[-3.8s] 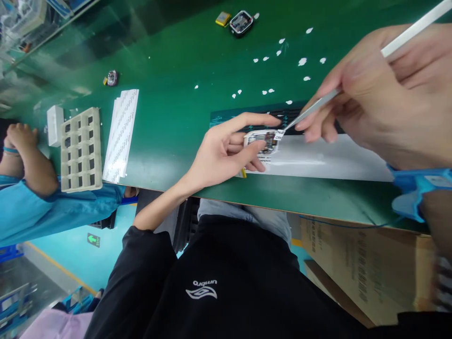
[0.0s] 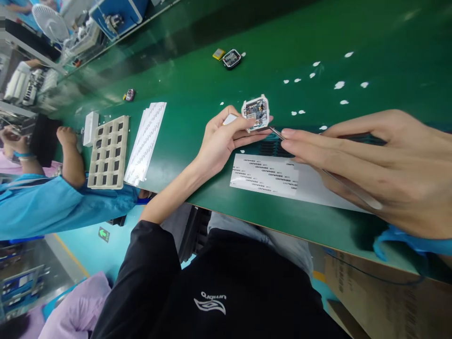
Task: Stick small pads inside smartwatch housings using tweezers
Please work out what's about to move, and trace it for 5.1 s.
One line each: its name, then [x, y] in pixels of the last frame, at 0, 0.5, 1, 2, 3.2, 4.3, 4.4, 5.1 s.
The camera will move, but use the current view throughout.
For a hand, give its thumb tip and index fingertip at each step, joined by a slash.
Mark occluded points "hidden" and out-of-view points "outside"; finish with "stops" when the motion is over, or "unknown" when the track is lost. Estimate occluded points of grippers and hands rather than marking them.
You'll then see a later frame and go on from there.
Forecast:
metal tweezers: hidden hidden [319, 168] [330, 167] hidden [301, 149] [299, 149] [312, 142]
white smartwatch housing with battery: [256, 113] [257, 120] [259, 116] [222, 100] [150, 81] stops
black smartwatch housing with battery: [232, 58] [232, 58] [232, 58] [232, 58] [208, 81] [248, 144] [246, 143] [251, 141]
left hand: [250, 118]/[254, 122] [255, 124]/[252, 129] [265, 122]/[255, 129] [218, 105]/[213, 96] [230, 59]/[224, 71] [269, 129]/[264, 125] [267, 129]/[270, 125] [270, 131]/[281, 128]

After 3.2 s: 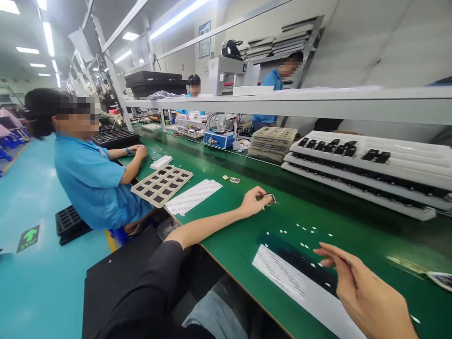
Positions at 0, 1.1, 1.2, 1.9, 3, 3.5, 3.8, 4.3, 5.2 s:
black smartwatch housing with battery: [268, 199] [295, 233] [293, 233] [290, 236] [300, 234] [294, 239] [284, 238] [281, 237] [287, 235]
left hand: [274, 196]/[266, 198] [296, 239]/[288, 238] [293, 239]/[291, 240] [292, 243]/[297, 246] [309, 243]/[289, 247] [307, 245]/[291, 246] [292, 243]/[286, 238] [286, 244]/[286, 237] [293, 250]/[288, 243]
right hand: [328, 260]/[311, 246] [297, 248]/[292, 244] [297, 249]/[290, 243] [300, 249]/[291, 245] [287, 250]/[288, 240] [302, 246]/[299, 236] [307, 246]/[294, 231] [304, 256]/[291, 240] [303, 252]/[292, 242]

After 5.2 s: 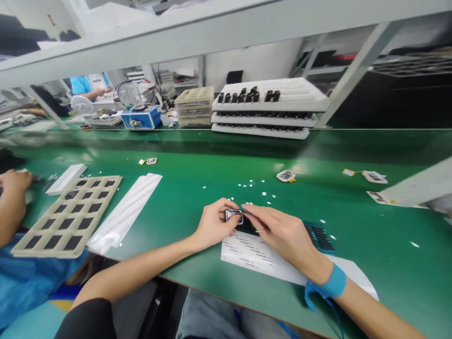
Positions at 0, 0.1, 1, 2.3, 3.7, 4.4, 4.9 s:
metal tweezers: [256, 219] [259, 222] [263, 229] [331, 244] [294, 197] [283, 206] [289, 210]
black smartwatch housing with battery: [234, 217] [234, 217] [240, 220] [266, 265] [246, 217] [250, 220] [225, 190]
left hand: [244, 219]/[238, 212] [245, 219]/[239, 212] [246, 224]/[238, 216] [265, 263]/[262, 261] [252, 225]/[254, 209] [251, 230]/[258, 210] [223, 189]/[231, 185]
right hand: [252, 216]/[241, 210] [251, 217]/[241, 211] [250, 220]/[242, 216] [314, 229]/[299, 233] [274, 193]/[270, 203] [268, 197]/[263, 214] [266, 203]/[264, 215]

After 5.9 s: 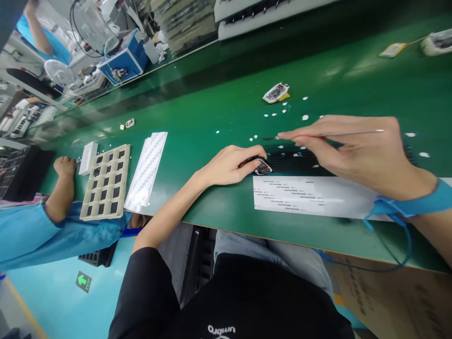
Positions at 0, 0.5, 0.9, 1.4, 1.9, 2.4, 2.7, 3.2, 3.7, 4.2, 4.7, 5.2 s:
metal tweezers: [332, 135] [330, 158] [302, 173] [303, 177] [295, 180] [307, 174] [302, 171] [297, 172] [292, 166] [314, 140] [295, 157] [296, 147]
black smartwatch housing with battery: [261, 167] [228, 124] [244, 138] [249, 143] [247, 143] [250, 139] [244, 135] [217, 126] [190, 117] stops
white smartwatch housing with battery: [275, 92] [275, 92] [275, 92] [275, 92] [275, 92] [275, 92] [275, 92] [275, 92] [245, 96] [284, 150] [270, 153] [262, 152]
left hand: [265, 163]/[264, 169] [223, 122]/[227, 125] [246, 137]/[235, 147] [250, 142]/[237, 152] [250, 142]/[236, 152] [256, 138]/[244, 146] [257, 138]/[241, 142] [211, 104]/[211, 101] [237, 98]/[234, 104] [284, 142]/[290, 134] [274, 150]/[288, 142] [267, 146]/[275, 141]
right hand: [293, 140]/[282, 142] [295, 151]/[291, 137] [283, 164]/[263, 152] [282, 169]/[262, 158] [282, 169]/[257, 162] [283, 167]/[273, 152] [279, 166]/[270, 148] [275, 166]/[258, 159] [272, 161]/[262, 155] [284, 149]/[286, 138] [282, 154]/[280, 150] [274, 153]/[281, 150]

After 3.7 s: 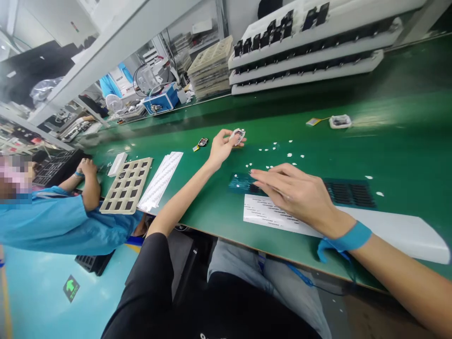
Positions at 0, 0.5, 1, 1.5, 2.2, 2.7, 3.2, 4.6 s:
metal tweezers: [272, 186] [286, 169] [274, 181] [277, 174] [289, 168] [277, 180] [276, 180] [318, 174]
white smartwatch housing with battery: [238, 136] [251, 168] [250, 172] [246, 171] [250, 181] [248, 180] [247, 178] [272, 210]
left hand: [240, 135]/[237, 139] [263, 167]/[272, 164] [259, 173]/[272, 170] [257, 171]/[264, 169] [264, 179]/[270, 180] [261, 179]/[266, 184] [254, 185]/[261, 177] [280, 215]/[285, 218]
right hand: [257, 181]/[252, 176] [267, 173]/[268, 166] [267, 178]/[263, 174] [261, 176]/[268, 176] [259, 176]/[267, 176] [270, 178]/[263, 178] [272, 177]/[262, 172] [305, 165]/[306, 193]

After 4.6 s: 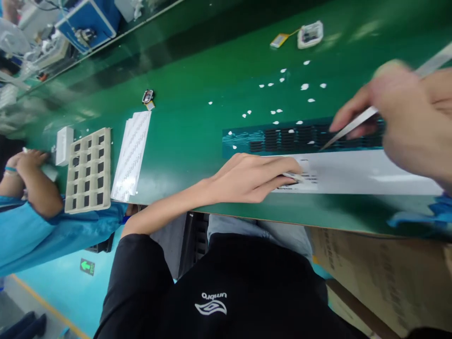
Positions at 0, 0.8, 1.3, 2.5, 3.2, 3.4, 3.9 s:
metal tweezers: [381, 105] [427, 145] [381, 96] [378, 100] [309, 136] [302, 138] [308, 135]
white smartwatch housing with battery: [288, 177] [288, 179] [278, 144] [251, 112] [256, 145] [254, 149] [261, 150]
left hand: [298, 180]/[298, 179] [288, 181]/[296, 175] [280, 152]/[292, 131] [252, 107]/[266, 98] [246, 144]/[256, 149] [246, 148]/[255, 151] [252, 151]/[262, 156]
right hand: [371, 92]/[336, 142] [392, 140]/[356, 172] [325, 100]/[309, 125] [328, 101]/[308, 117] [276, 141]/[265, 145] [279, 139]/[262, 141] [281, 134]/[271, 140]

